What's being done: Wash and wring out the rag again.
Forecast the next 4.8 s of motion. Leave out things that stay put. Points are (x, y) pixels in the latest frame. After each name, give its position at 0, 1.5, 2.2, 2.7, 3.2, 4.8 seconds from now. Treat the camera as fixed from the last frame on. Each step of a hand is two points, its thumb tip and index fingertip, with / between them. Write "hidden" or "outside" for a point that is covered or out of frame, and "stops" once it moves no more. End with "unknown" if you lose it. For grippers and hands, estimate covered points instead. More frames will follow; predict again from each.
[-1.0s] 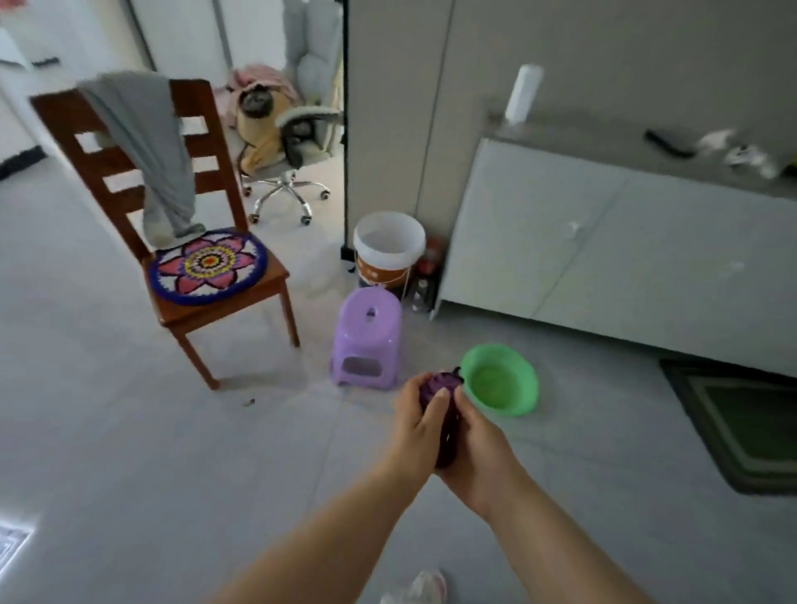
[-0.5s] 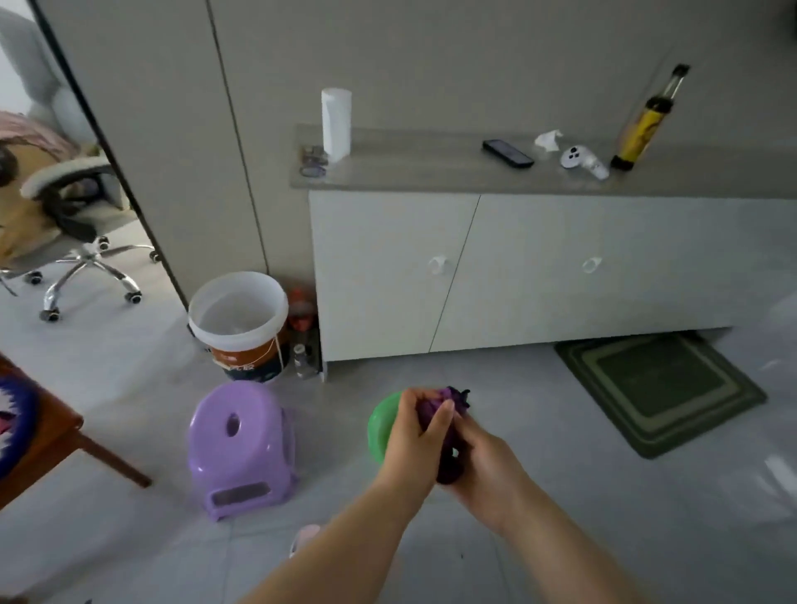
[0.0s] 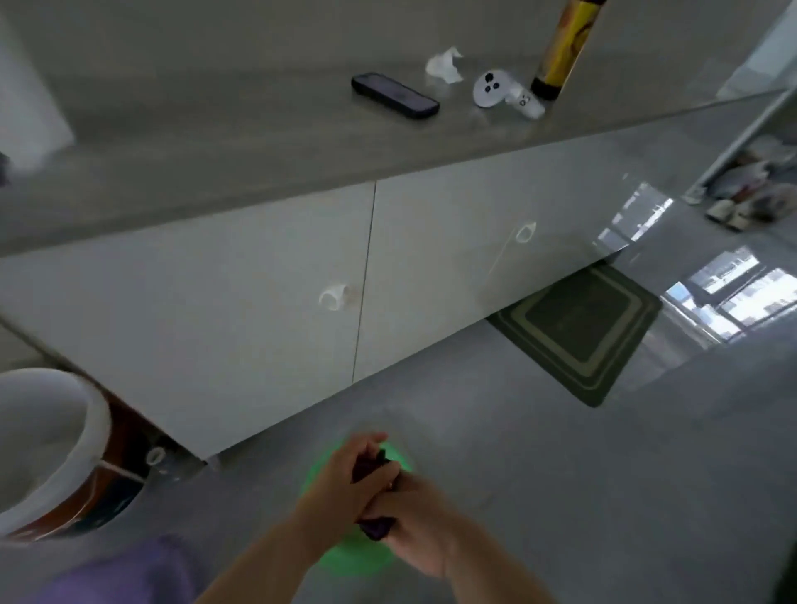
purple rag: (372, 492) (356, 478) (351, 497) (366, 490) (352, 502) (367, 483)
left hand: (399, 469)/(387, 463) (341, 483)/(344, 469) (360, 472)/(352, 468) (356, 478)/(354, 464) (361, 474)/(359, 480) (381, 479)/(384, 478)
right hand: (359, 528)/(340, 479) (345, 497)/(342, 490) (351, 493)/(347, 486) (353, 504)/(357, 485) (351, 496)/(354, 485) (353, 492)/(359, 476)

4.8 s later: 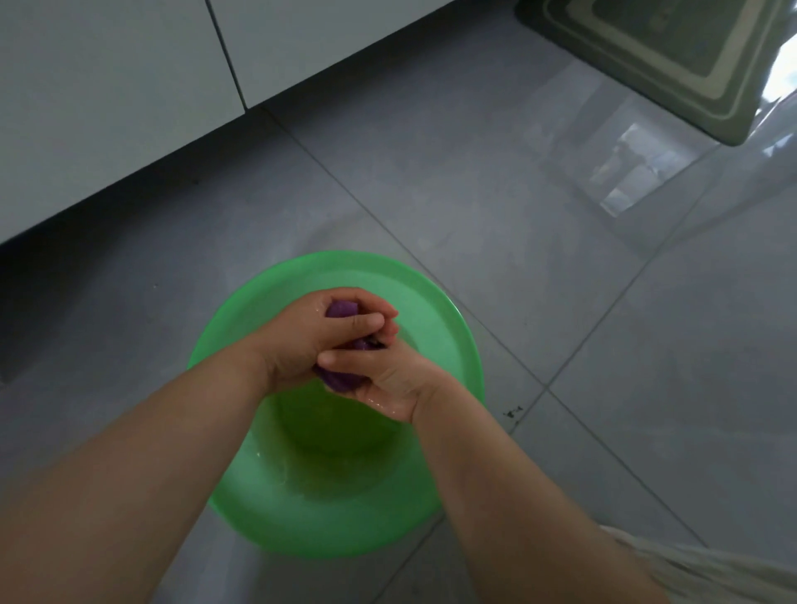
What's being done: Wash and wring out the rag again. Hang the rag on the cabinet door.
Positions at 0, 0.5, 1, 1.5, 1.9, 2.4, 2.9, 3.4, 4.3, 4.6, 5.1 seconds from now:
purple rag: (346, 344) (334, 339) (292, 322) hidden hidden hidden hidden hidden hidden hidden hidden
left hand: (385, 326)/(393, 320) (362, 300)/(359, 356) (324, 310)/(327, 372) unknown

